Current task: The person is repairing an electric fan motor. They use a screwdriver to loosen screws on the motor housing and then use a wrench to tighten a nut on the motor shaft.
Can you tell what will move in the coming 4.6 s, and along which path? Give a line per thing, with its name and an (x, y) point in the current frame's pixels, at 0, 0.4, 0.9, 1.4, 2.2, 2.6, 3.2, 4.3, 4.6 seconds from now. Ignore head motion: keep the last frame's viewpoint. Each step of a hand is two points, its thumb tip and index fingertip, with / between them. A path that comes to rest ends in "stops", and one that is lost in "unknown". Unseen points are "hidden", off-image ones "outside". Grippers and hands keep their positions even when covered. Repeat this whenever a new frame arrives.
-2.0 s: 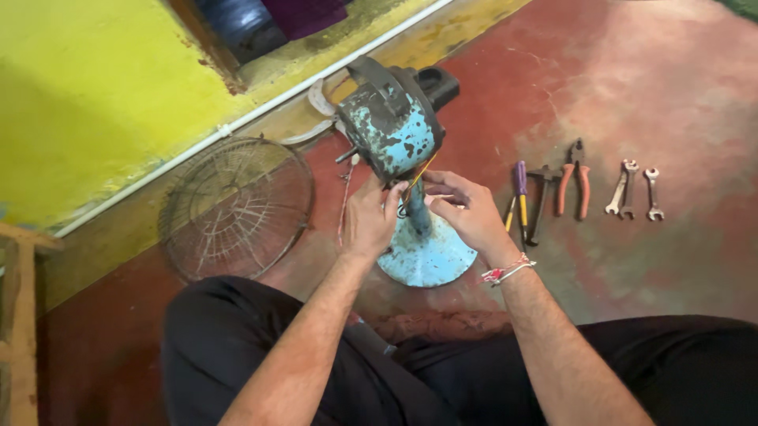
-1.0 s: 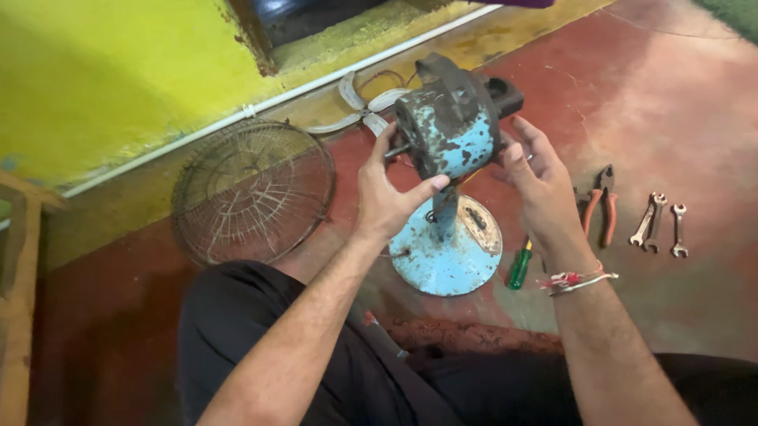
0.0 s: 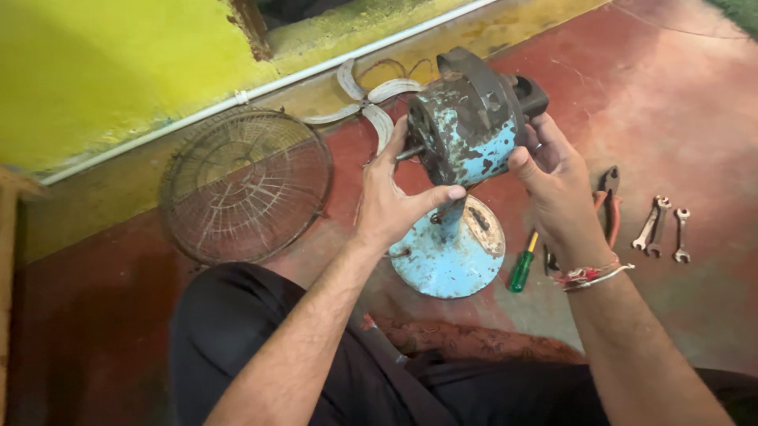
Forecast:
blue table fan body with motor: (468, 142) (480, 108) (474, 111) (479, 115) (477, 104) stops
left hand: (464, 194)/(415, 114) (475, 156)/(431, 80) (470, 157)/(417, 94) (440, 145)/(419, 93) (443, 160)/(431, 127) (445, 169)/(443, 147) (443, 168)/(444, 158) (446, 172)/(444, 163) (442, 166)/(443, 155)
right hand: (512, 148)/(509, 103) (528, 107)/(521, 73) (529, 115)/(526, 96) (520, 142)/(533, 110) (486, 162)/(485, 152) stops

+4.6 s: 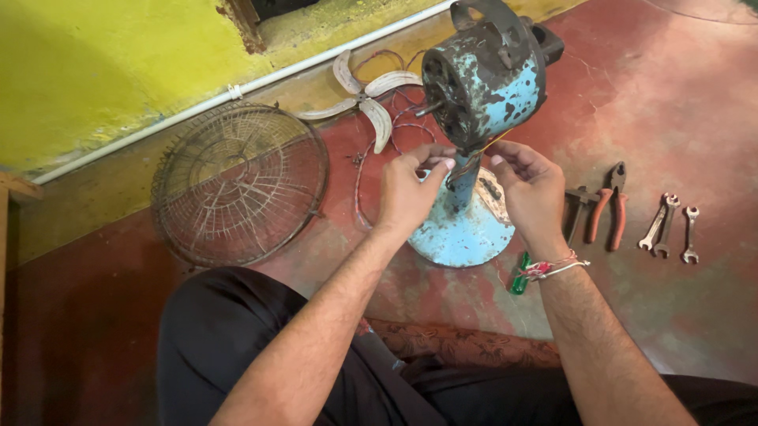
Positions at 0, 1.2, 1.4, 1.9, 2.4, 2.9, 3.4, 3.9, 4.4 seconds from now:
small open-ended wrench: (690, 235) (690, 235) (690, 235) (690, 235) (690, 235) (690, 235) outside (755, 195) (653, 152)
left hand: (449, 164)/(450, 152) (449, 165)/(448, 159) (446, 169)/(444, 166) (449, 170)/(439, 173) (561, 238)/(560, 227) (640, 258)/(653, 228) (646, 270)/(673, 226) (620, 254)/(644, 214) (537, 208)/(538, 198)
right hand: (496, 158)/(492, 148) (505, 169)/(511, 153) (515, 190)/(526, 179) (568, 211)/(576, 209) (634, 217)/(631, 205) (724, 234)/(709, 220) (715, 230)/(718, 232) (680, 219)/(696, 221) (623, 180)/(615, 175)

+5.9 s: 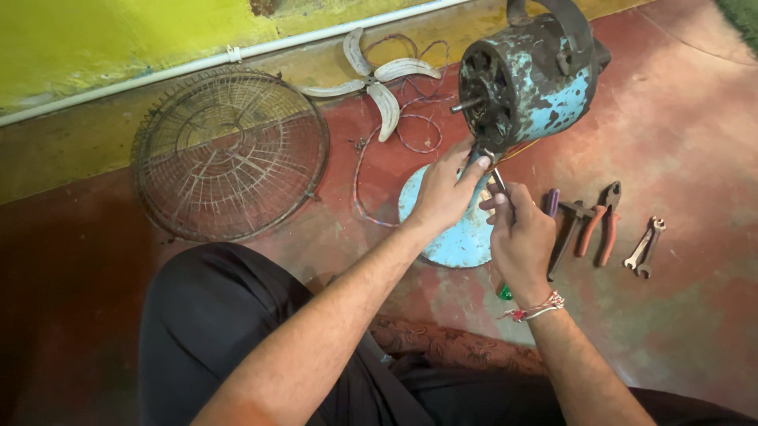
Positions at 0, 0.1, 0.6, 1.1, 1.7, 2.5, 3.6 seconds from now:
small open-ended wrench: (500, 185) (500, 183) (511, 168) (532, 178) (533, 181) (522, 177) (522, 174)
left hand: (485, 159)/(486, 139) (485, 159)/(485, 140) (490, 162)/(489, 137) (487, 157)/(472, 147) (488, 159)/(476, 146) (483, 157)/(478, 147) (485, 155)/(472, 138)
right hand: (500, 193)/(497, 186) (501, 192)/(499, 183) (522, 179)/(519, 166) (543, 188)/(550, 177) (542, 190)/(545, 181) (532, 190)/(531, 172) (529, 187)/(528, 170)

